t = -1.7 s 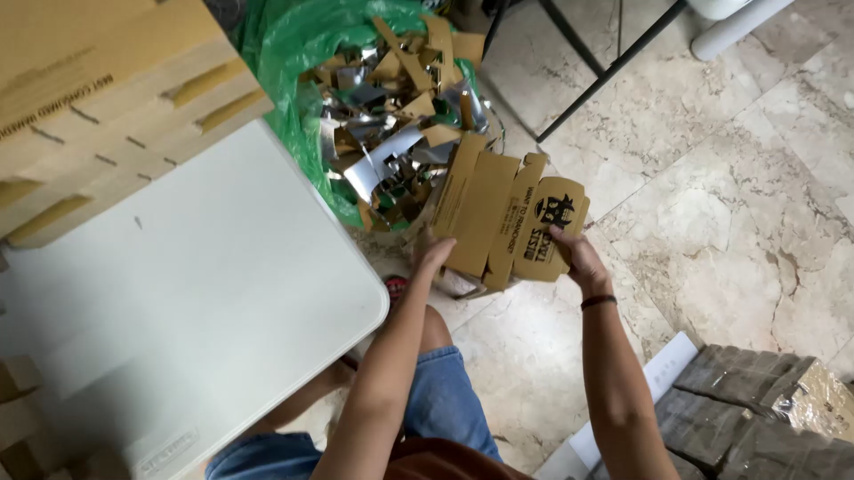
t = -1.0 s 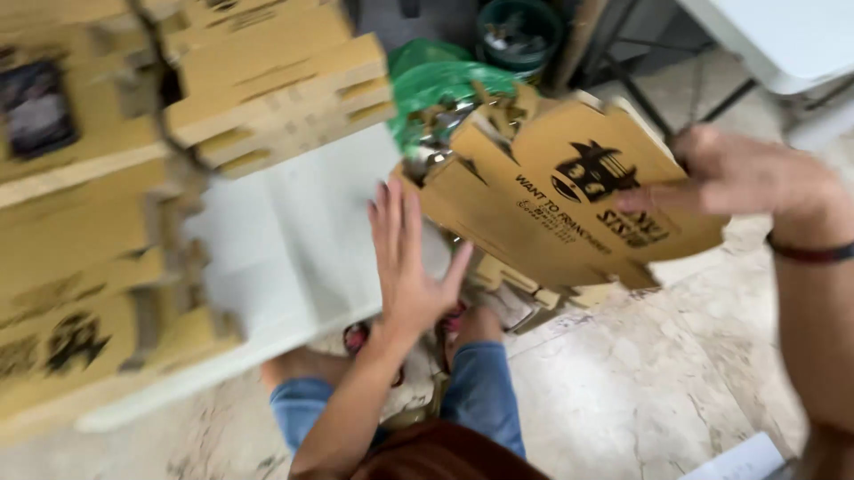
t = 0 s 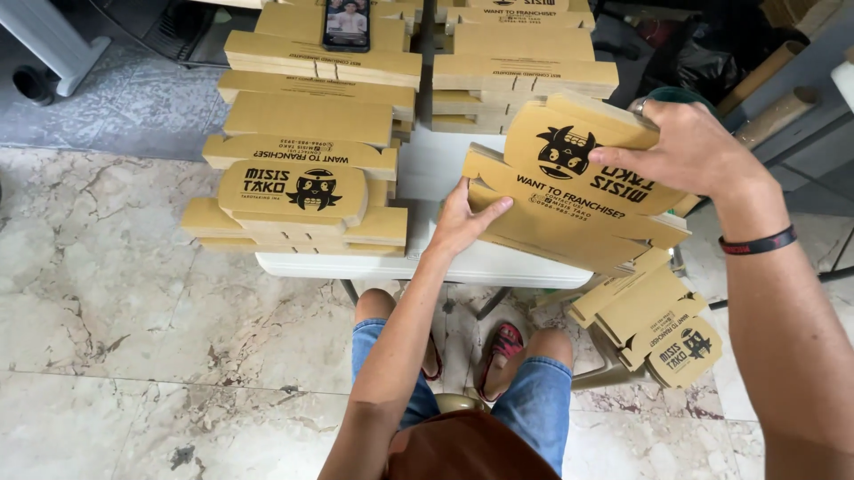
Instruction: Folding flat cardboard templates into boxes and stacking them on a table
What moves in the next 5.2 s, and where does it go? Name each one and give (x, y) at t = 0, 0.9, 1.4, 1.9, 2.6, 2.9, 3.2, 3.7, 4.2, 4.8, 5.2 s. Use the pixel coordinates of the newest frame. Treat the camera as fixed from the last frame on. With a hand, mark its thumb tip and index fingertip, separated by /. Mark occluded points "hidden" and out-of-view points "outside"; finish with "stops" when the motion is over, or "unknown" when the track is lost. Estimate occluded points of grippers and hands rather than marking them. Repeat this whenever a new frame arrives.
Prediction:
bundle of flat brown cardboard box templates: (574, 191) (653, 259) (615, 359) (574, 382) (630, 217) (575, 177) (567, 168) (576, 171) (575, 166) (570, 159) (571, 149)
left hand: (511, 203)/(492, 188) (474, 313)/(441, 281) (546, 328)/(542, 321) (530, 326)/(506, 325) (507, 265)/(464, 205) (509, 185)/(445, 129) (507, 185)/(489, 168) (515, 185)/(500, 177) (514, 186)/(502, 177) (387, 24)/(366, 28) outside
right hand: (590, 161)/(644, 105) (679, 249)/(763, 223) (696, 389)/(703, 386) (622, 428)/(628, 410) (633, 196)/(722, 169) (571, 164)/(618, 127) (623, 112)/(639, 125) (668, 80)/(673, 133) (519, 131)/(555, 93) (545, 139)/(597, 95) (547, 136)/(604, 97)

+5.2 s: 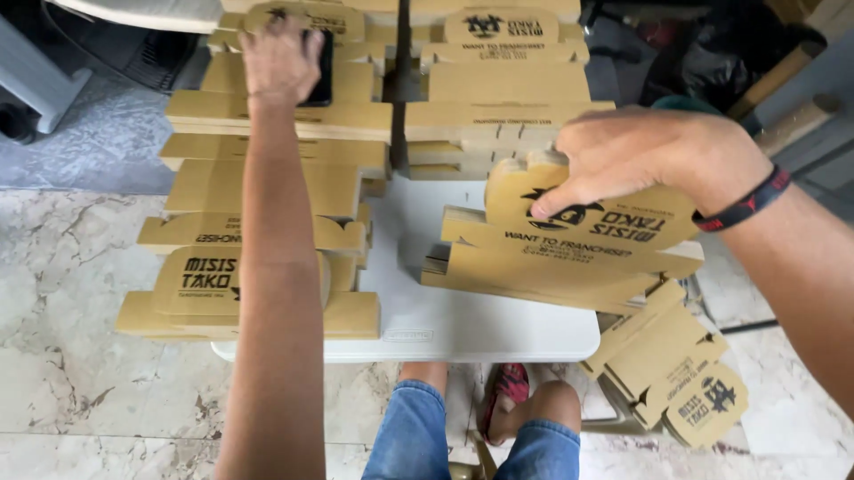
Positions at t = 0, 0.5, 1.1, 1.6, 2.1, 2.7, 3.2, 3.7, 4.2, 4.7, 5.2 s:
bundle of flat brown cardboard box templates: (563, 237) (576, 246) (554, 264) (604, 398) outside outside (476, 469) (469, 469) outside outside outside
left hand: (319, 32)/(299, 24) (269, 34)/outside (392, 392)/(402, 378) (504, 381)/(508, 356) outside/(507, 477) outside/(437, 460) (430, 439)/(432, 430) (367, 389)/(389, 397) (338, 422)/(334, 430) (504, 451)/(478, 446) (453, 465)/(441, 471)
right hand: (532, 219)/(601, 176) (544, 228)/(589, 173) (560, 249)/(684, 209) (724, 423)/(736, 384) outside (540, 465)/(538, 464) (522, 389)/(557, 416) (521, 429)/(551, 454) (512, 463)/outside outside outside

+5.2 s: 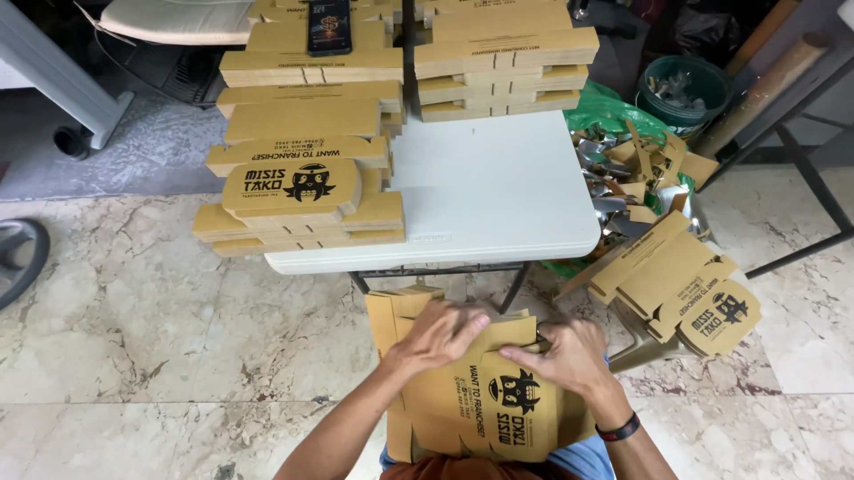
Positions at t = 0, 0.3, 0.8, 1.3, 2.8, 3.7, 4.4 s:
bundle of flat brown cardboard box templates: (470, 387) (459, 384) (450, 383) (446, 381) (480, 375) (488, 386) (487, 391)
left hand: (480, 319)/(469, 337) (453, 326)/(478, 311) (475, 305)/(454, 332) (476, 319)/(463, 330) (440, 308)/(433, 339) (416, 318)/(415, 358) (414, 322)/(416, 361)
right hand: (506, 355)/(556, 365) (488, 354)/(541, 365) (473, 350)/(520, 357) (474, 345)/(526, 348) (487, 371)/(514, 342) (560, 426)/(537, 405) (563, 431)/(538, 410)

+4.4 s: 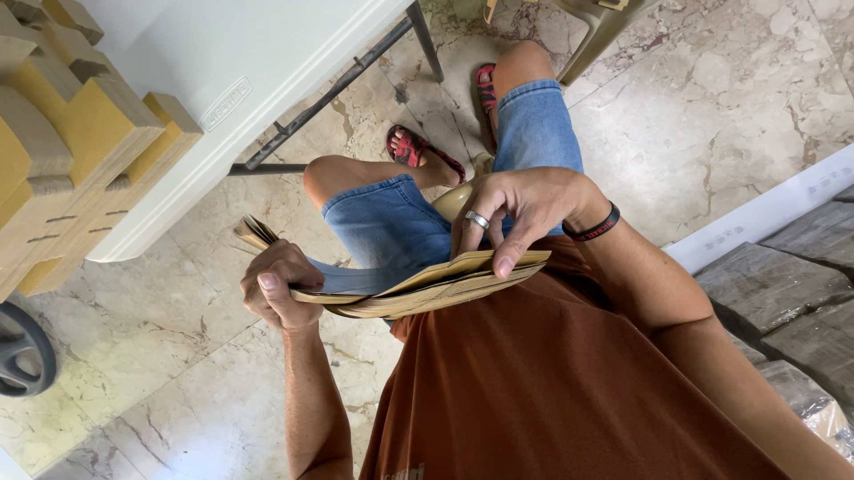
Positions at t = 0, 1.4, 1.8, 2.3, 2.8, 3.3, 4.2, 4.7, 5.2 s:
bundle of flat brown cardboard box templates: (398, 289) (390, 272) (384, 278) (382, 274) stops
right hand: (497, 285)/(463, 275) (470, 231)/(430, 230) (483, 293)/(433, 256) (474, 267)/(423, 239) (480, 299)/(434, 256) (490, 282)/(443, 247) (463, 248)/(422, 255) (468, 303)/(425, 259) (446, 256)/(403, 222)

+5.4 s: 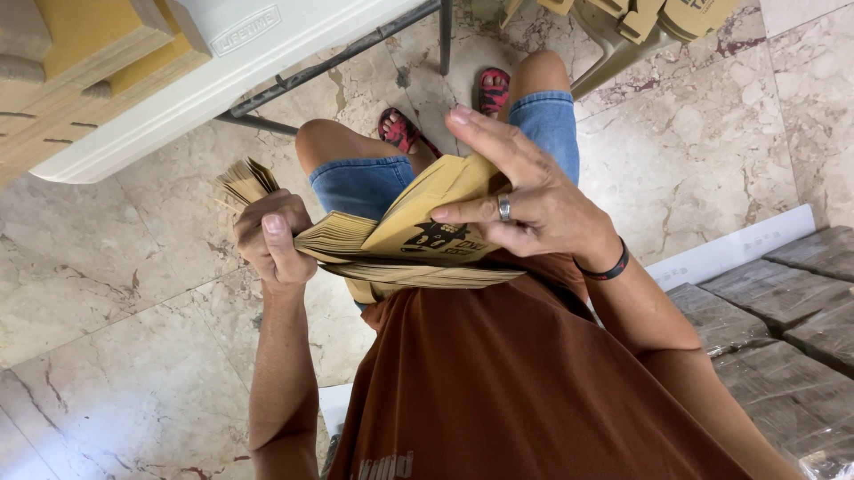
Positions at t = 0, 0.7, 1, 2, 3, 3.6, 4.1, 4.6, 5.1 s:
right hand: (475, 213)/(437, 214) (472, 269)/(439, 208) (475, 265)/(440, 208) (459, 280)/(425, 219) (470, 224)/(413, 223) (451, 285)/(417, 220) (457, 283)/(419, 222) (437, 226)/(423, 199) (452, 316)/(406, 228)

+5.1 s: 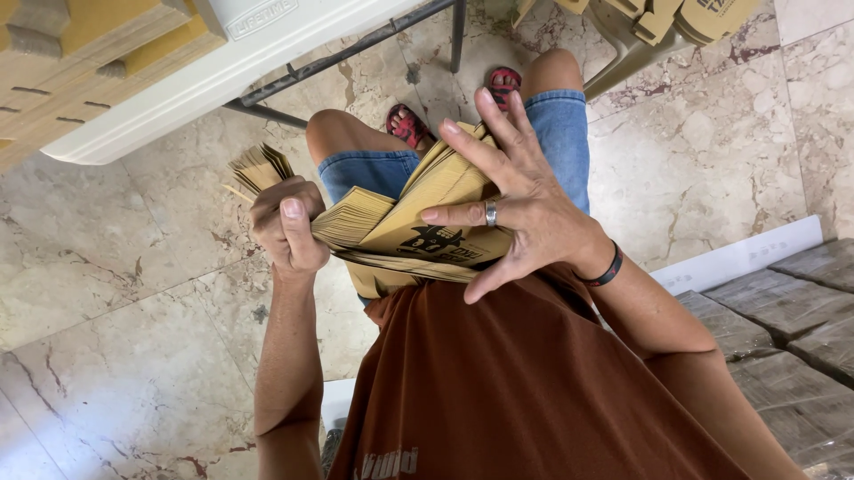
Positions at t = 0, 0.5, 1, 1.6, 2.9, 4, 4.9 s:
right hand: (461, 307)/(419, 217) (456, 276)/(423, 213) (457, 268)/(425, 213) (459, 304)/(414, 219) (443, 212)/(410, 213) (436, 279)/(409, 223) (436, 229)/(401, 228)

